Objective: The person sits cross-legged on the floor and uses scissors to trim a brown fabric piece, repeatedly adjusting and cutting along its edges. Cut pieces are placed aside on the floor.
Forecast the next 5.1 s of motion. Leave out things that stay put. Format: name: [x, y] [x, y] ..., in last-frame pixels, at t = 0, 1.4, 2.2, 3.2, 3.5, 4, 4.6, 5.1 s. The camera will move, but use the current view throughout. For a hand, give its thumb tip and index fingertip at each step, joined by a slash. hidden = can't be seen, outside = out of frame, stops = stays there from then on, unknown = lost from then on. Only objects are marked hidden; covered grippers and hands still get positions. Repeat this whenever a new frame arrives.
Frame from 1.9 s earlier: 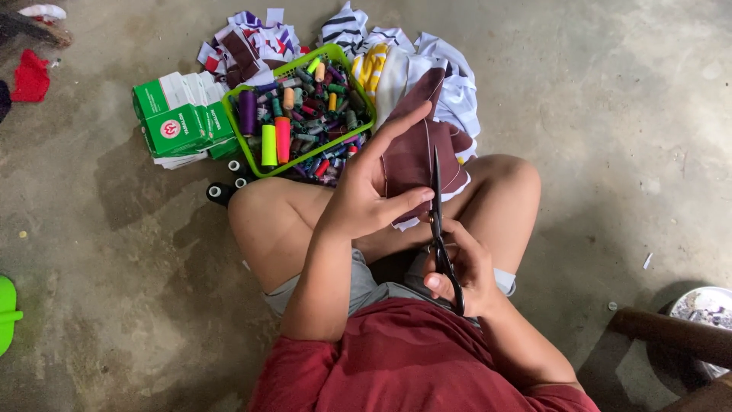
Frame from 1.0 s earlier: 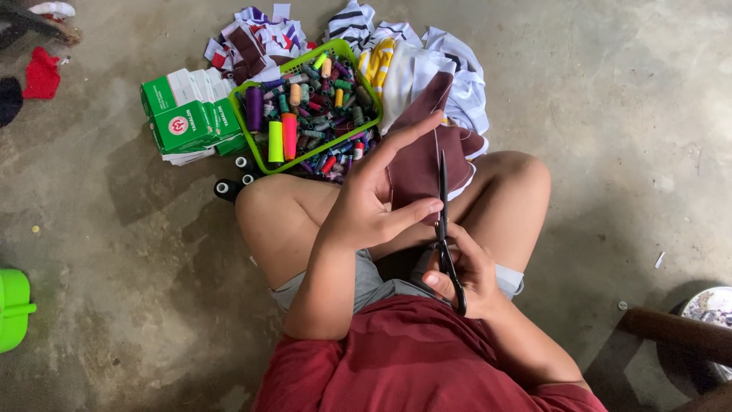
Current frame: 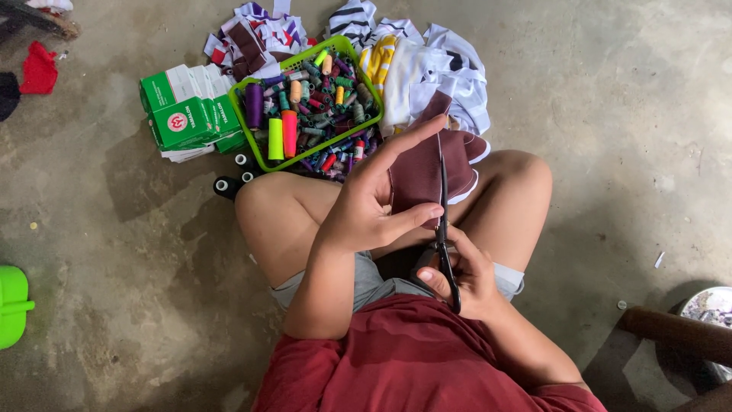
black scissors: [443, 231] [451, 76] [446, 194] [470, 168] [541, 97] [499, 209] [454, 211] [450, 232]
brown fabric piece with white edges: [428, 167] [410, 117] [423, 181] [425, 161] [451, 103] [442, 195] [433, 103] [424, 143]
left hand: [449, 211]/[442, 126] [397, 83]/[394, 76] [415, 210]/[417, 199] [422, 179]/[430, 176] [423, 114]/[427, 88] [433, 203]/[443, 188] [441, 128]/[439, 49] [431, 152]/[438, 74]
right hand: [424, 270]/[430, 225] [425, 78]/[433, 78] [431, 205]/[431, 188] [458, 170]/[473, 174] [497, 140]/[539, 80] [492, 235]/[494, 201] [441, 260]/[437, 211] [447, 282]/[429, 220]

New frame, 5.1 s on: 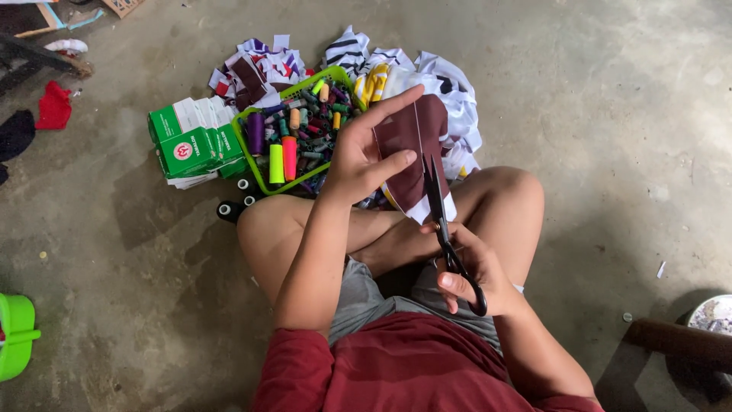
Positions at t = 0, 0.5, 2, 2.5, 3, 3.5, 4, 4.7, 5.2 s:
black scissors: [441, 231] [437, 235] [429, 248] [430, 248] [431, 249] [422, 253] [429, 220] [477, 188] [481, 185]
brown fabric piece with white edges: [412, 149] [413, 156] [412, 182] [412, 185] [413, 189] [410, 181] [411, 225] [422, 135] [412, 179]
left hand: [419, 157]/[420, 87] [425, 185]/[427, 103] [417, 215]/[413, 133] [416, 220]/[416, 136] [415, 224]/[417, 142] [410, 203]/[411, 124] [403, 246]/[403, 232] [411, 191]/[402, 158] [388, 177]/[393, 176]
right hand: [440, 278]/[422, 222] [438, 294]/[422, 240] [413, 284]/[418, 244] [413, 283]/[423, 246] [414, 283]/[424, 249] [409, 272]/[421, 239] [419, 244]/[420, 228] [460, 197]/[477, 164] [459, 199]/[477, 159]

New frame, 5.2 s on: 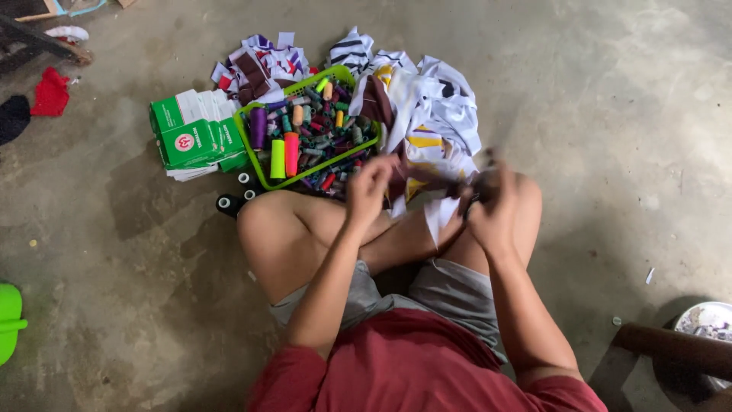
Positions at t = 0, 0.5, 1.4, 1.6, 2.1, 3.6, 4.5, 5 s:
black scissors: [485, 177] [459, 194] [405, 223] [407, 225] [413, 229] hidden hidden hidden
brown fabric piece with white edges: [414, 172] [394, 182] [371, 173] [376, 179] [377, 168] stops
left hand: [391, 169]/[396, 168] [399, 161]/[398, 134] [406, 215]/[409, 209] [412, 221]/[412, 220] [410, 206]/[414, 199] [451, 267]/[431, 223] [439, 264]/[425, 232] [433, 264]/[414, 255]
right hand: [461, 192]/[480, 153] [432, 230]/[451, 177] [413, 240]/[406, 231] [409, 228]/[407, 228] [440, 227]/[428, 211] [382, 228]/[378, 216] [416, 191]/[419, 218] [392, 217]/[408, 226]

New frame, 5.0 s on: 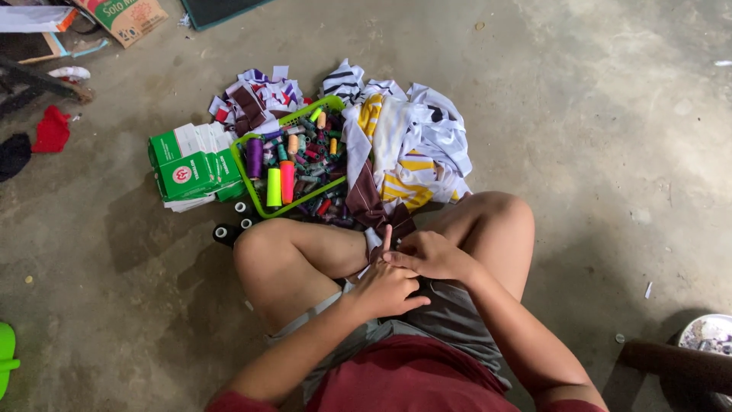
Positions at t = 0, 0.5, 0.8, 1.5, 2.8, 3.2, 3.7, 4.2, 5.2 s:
black scissors: hidden hidden hidden hidden hidden [394, 244] [398, 237] [424, 254] [427, 274]
left hand: [429, 302]/[410, 293] [432, 296]/[416, 261] [421, 281]/[402, 268] [419, 272]/[410, 250] [422, 282]/[414, 277] [382, 258]/[377, 258] [403, 270]/[410, 259] [414, 265]/[418, 263] [387, 238]/[384, 242]
right hand: [386, 257]/[403, 264] [402, 218]/[391, 213] [399, 197]/[411, 226] [379, 191]/[383, 202] [383, 184]/[384, 204] [393, 254]/[402, 244] [397, 255]/[405, 236] [419, 250]/[412, 252] [461, 323]/[422, 256]

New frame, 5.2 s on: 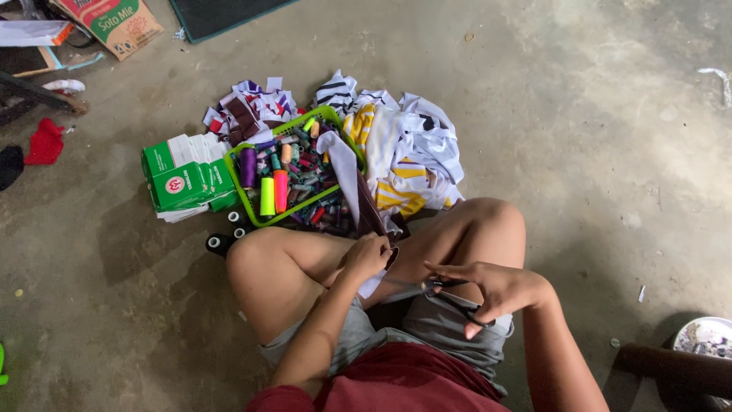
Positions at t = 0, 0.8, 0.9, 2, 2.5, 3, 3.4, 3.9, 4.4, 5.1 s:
black scissors: [432, 288] [429, 233] [437, 225] [407, 249] [432, 221] [485, 160] [449, 175] [476, 185] [430, 190] [477, 171]
brown fabric piece with white edges: [369, 223] [378, 241] [380, 236] [365, 257] [394, 249] [391, 175] [376, 192] [350, 169] [379, 206] [408, 217]
left hand: [390, 250]/[386, 254] [418, 296]/[415, 306] [388, 276]/[383, 280] [357, 255]/[345, 284] [417, 253]/[415, 224] [363, 133]/[359, 137] [371, 178]/[366, 154] [352, 149]/[337, 128] [400, 192]/[397, 161] [394, 186]/[396, 212]
right hand: [468, 339]/[426, 270] [413, 257]/[416, 236] [418, 255]/[424, 233] [395, 269]/[398, 256] [414, 244]/[416, 228] [443, 186]/[459, 170] [428, 214]/[435, 186] [446, 216]/[456, 186] [410, 233]/[422, 201] [448, 198]/[459, 181]

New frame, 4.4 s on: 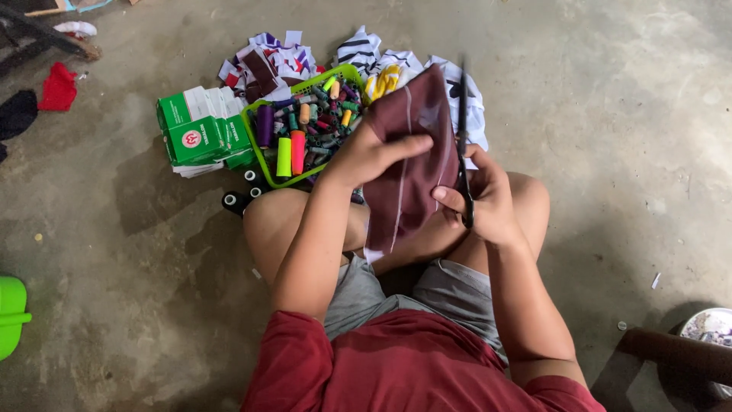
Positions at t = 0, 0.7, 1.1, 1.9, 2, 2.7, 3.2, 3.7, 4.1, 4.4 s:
black scissors: [462, 149] [517, 132] [504, 132] [507, 137] [505, 136] [488, 199] [431, 216] [429, 221] [428, 229] [431, 240]
brown fabric piece with white edges: [409, 160] [439, 175] [432, 189] [428, 199] [431, 197] [416, 154] [401, 144] [407, 157] [409, 158] [416, 175]
left hand: [434, 147]/[433, 112] [426, 140]/[425, 169] [411, 163]/[413, 167] [419, 190]/[432, 158] [419, 188]/[431, 153] [415, 159]/[402, 94] [411, 160]/[398, 104] [415, 168]/[394, 89] [423, 187]/[397, 102] [428, 208]/[410, 122]
right hand: [436, 194]/[452, 161] [482, 159]/[494, 141] [472, 163]/[485, 145] [480, 162]/[489, 142] [480, 162]/[486, 141] [478, 234]/[474, 185] [431, 249]/[414, 216] [436, 253]/[410, 222] [416, 269]/[409, 222] [418, 282]/[413, 236]

